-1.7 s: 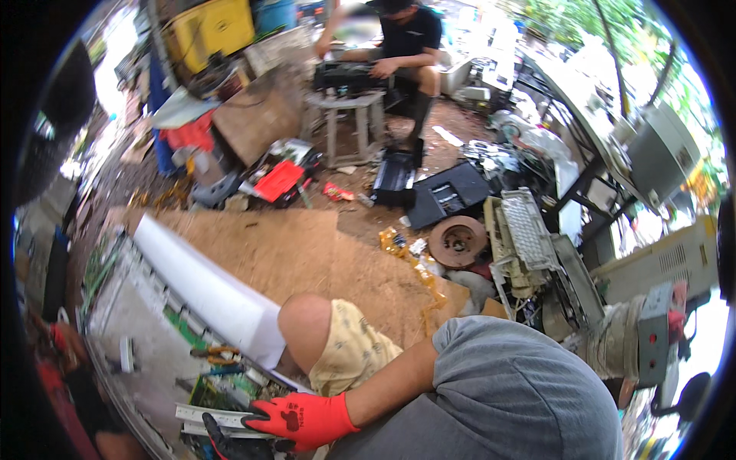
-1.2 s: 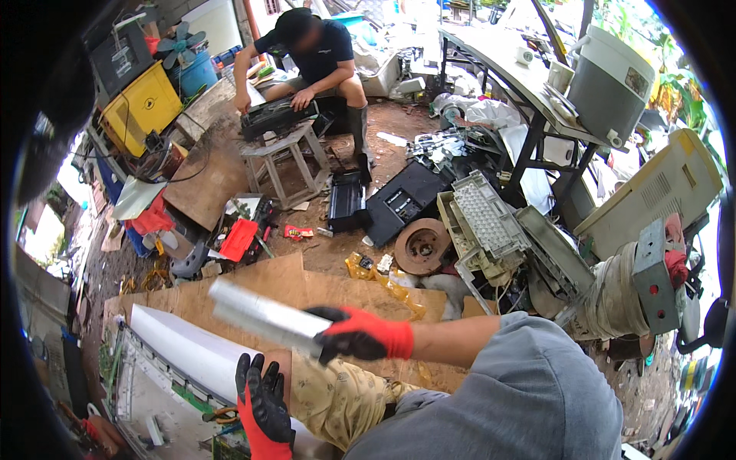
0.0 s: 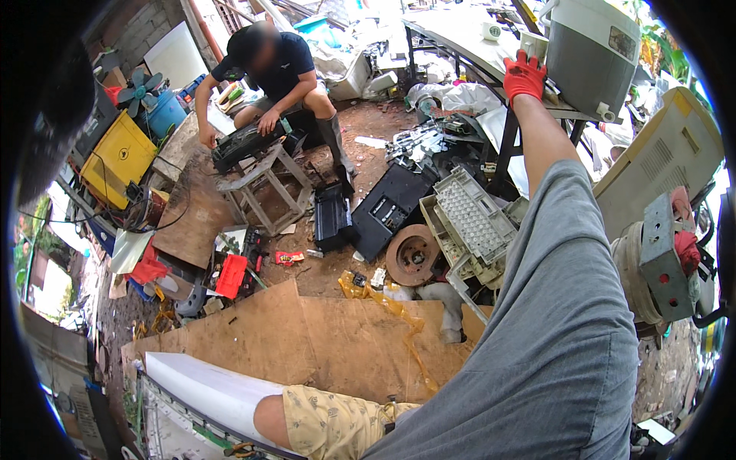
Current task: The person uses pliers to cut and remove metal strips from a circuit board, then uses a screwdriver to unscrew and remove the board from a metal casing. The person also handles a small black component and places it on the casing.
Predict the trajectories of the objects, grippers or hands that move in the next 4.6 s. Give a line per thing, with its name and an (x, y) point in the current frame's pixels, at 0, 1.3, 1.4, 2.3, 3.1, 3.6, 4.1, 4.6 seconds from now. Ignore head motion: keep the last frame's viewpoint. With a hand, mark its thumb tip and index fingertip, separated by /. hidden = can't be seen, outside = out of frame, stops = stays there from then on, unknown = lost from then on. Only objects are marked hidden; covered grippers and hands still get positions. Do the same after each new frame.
right hand: (510, 71)/(505, 60) (283, 306)/(262, 294) (252, 383)/(227, 381) (256, 436)/(231, 430) (261, 438)/(228, 426) (256, 442)/(227, 428) stops

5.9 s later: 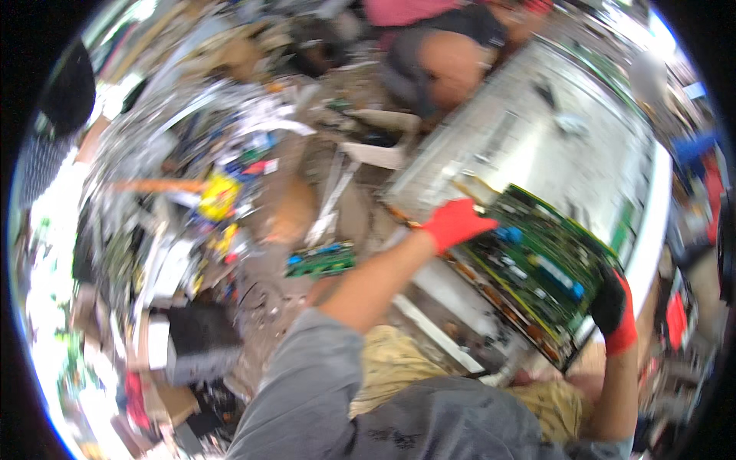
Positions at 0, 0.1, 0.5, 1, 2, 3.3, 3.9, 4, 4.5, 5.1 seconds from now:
large green circuit board: (541, 262) (535, 260) (551, 227) (383, 277) (350, 275) stops
dark chisel with green hand guard: (570, 231) (570, 231) (570, 231) (570, 231) (570, 231) (559, 240) (494, 308) (469, 326) (465, 340) (472, 340)
left hand: (492, 227)/(468, 215) (498, 228)/(472, 213) (493, 193)/(482, 189) (280, 348)/(277, 323) (272, 295)/(287, 288) (452, 241)/(460, 231) (404, 271)/(403, 266) (392, 267)/(391, 264) (458, 325)/(467, 311) (473, 313)/(493, 286)
right hand: (600, 268)/(591, 258) (600, 270)/(591, 260) (625, 259)/(606, 241) (629, 262)/(613, 234) (615, 270)/(612, 257) (552, 281)/(567, 263) (517, 359)/(523, 340) (493, 378)/(498, 361) (483, 375)/(479, 360) (528, 349)/(534, 330)

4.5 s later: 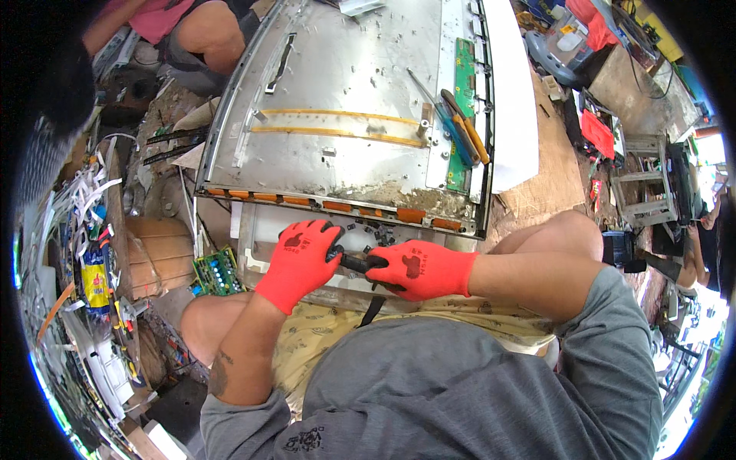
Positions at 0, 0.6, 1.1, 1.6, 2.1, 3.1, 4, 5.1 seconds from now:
yellow-handled pliers: (463, 124) (463, 124) (463, 124) (463, 124) (463, 124) (463, 124) (463, 124) (428, 112)
blue-handled screwdriver: (455, 136) (455, 136) (455, 136) (455, 136) (455, 136) (455, 136) (455, 136) (429, 135)
left hand: (334, 253)/(335, 235) (339, 233)/(339, 195) (348, 234)/(356, 206) (331, 219)/(339, 195) (255, 212)/(257, 182) (197, 216)/(190, 187) (224, 200)/(216, 173) (262, 196)/(257, 170)
right hand: (391, 289)/(375, 276) (424, 236)/(417, 213) (428, 242)/(418, 232) (433, 239)/(427, 224) (436, 225)/(428, 205) (468, 170)/(459, 155) (480, 146)/(487, 122) (437, 145)/(427, 128)

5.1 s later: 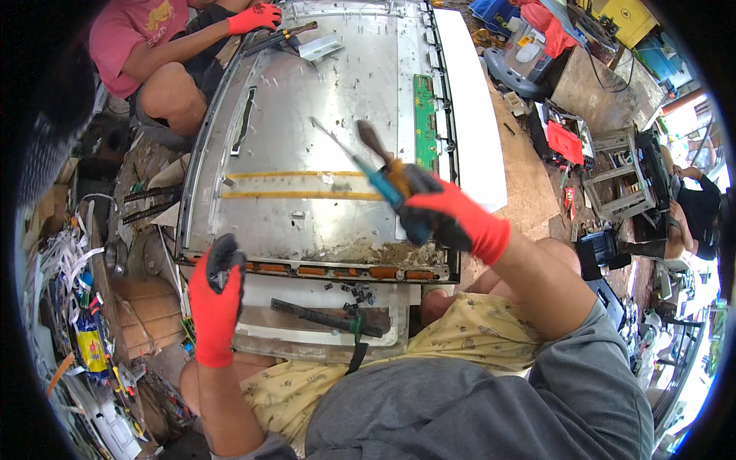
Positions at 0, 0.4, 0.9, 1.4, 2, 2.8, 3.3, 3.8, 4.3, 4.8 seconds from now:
yellow-handled pliers: (390, 164) (310, 286) (333, 299) (342, 295) stops
blue-handled screwdriver: (391, 194) (305, 306) (287, 293) (492, 102) (450, 121) (452, 128) (457, 146) (462, 165) (486, 171) (494, 178)
left hand: (240, 267)/(231, 241) (267, 282)/(277, 281) (227, 269)/(240, 261) (407, 193)/(402, 172) (430, 196)/(430, 187) (428, 196)/(428, 184) (432, 199)/(433, 191) (442, 207)/(438, 198) (463, 200)/(464, 181) (485, 201)/(488, 178)
right hand: (400, 205)/(390, 183) (334, 328)/(329, 272) (343, 317)/(325, 271) (493, 152)/(502, 64) (477, 152)/(475, 104) (480, 160)/(481, 123) (480, 151)/(495, 130) (491, 182)/(489, 152) (499, 182)/(501, 151) (505, 190)/(502, 159)

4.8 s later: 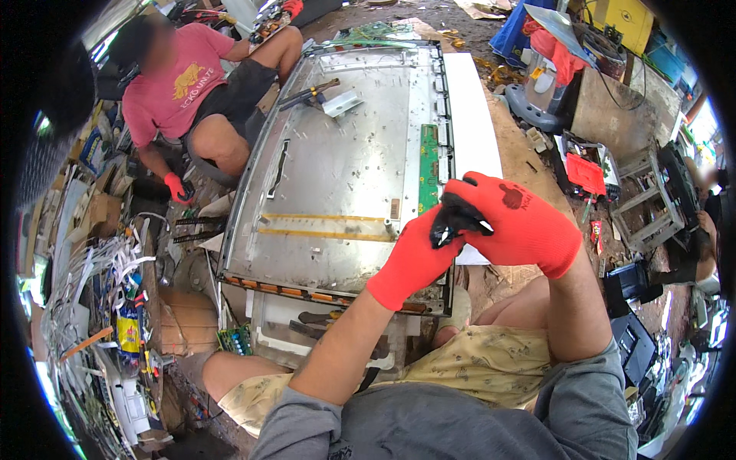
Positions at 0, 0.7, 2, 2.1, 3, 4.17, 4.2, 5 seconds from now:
blue-handled screwdriver: (458, 219) (452, 194) (442, 201) (444, 204) (446, 205) (435, 188) stops
left hand: (463, 240)/(465, 219) (458, 220)/(451, 201) (449, 229)/(447, 214) (445, 236)/(442, 222) (442, 245)/(439, 236) (445, 237)/(441, 224) (445, 238)/(441, 226) (430, 256)/(428, 240)
right hand: (466, 228)/(458, 201) (452, 209)/(454, 177) (448, 210)/(437, 180) (447, 209)/(436, 181) (453, 222)/(442, 178) (455, 216)/(439, 169) (455, 215)/(439, 169) (449, 223)/(438, 188)

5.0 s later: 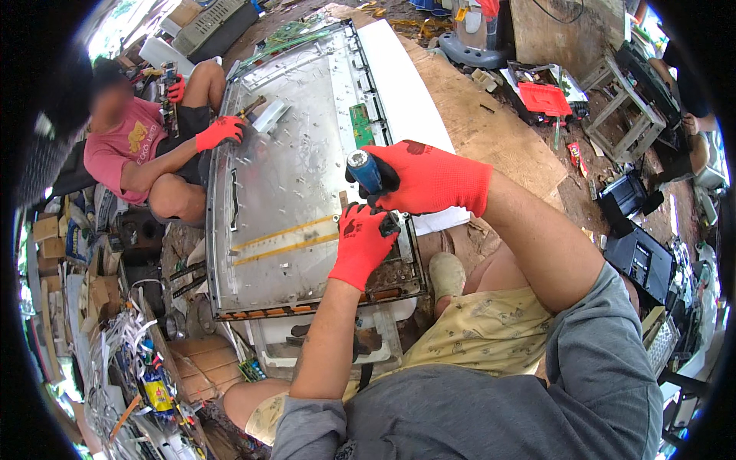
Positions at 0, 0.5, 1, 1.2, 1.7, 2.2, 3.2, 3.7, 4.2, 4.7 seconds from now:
blue-handled screwdriver: (365, 171) (386, 130) (376, 130) (377, 137) (377, 132) (361, 137) (356, 133) (349, 133) (373, 170) hidden
left hand: (394, 235)/(387, 219) (379, 225)/(373, 217) (307, 345)/(300, 332) (308, 345)/(302, 333) (320, 281)/(316, 257) (388, 191)/(384, 187) (382, 188)/(379, 185) (382, 195)/(378, 192) (383, 193)/(377, 186) (391, 175)/(392, 172)
right hand: (382, 203)/(359, 171) (383, 166)/(371, 131) (371, 171)/(353, 132) (376, 174)/(358, 142) (376, 166)/(366, 139) (368, 168)/(365, 135) (363, 169)/(359, 127) (346, 156)/(348, 134) (317, 137)/(325, 150) (326, 103)/(339, 133)

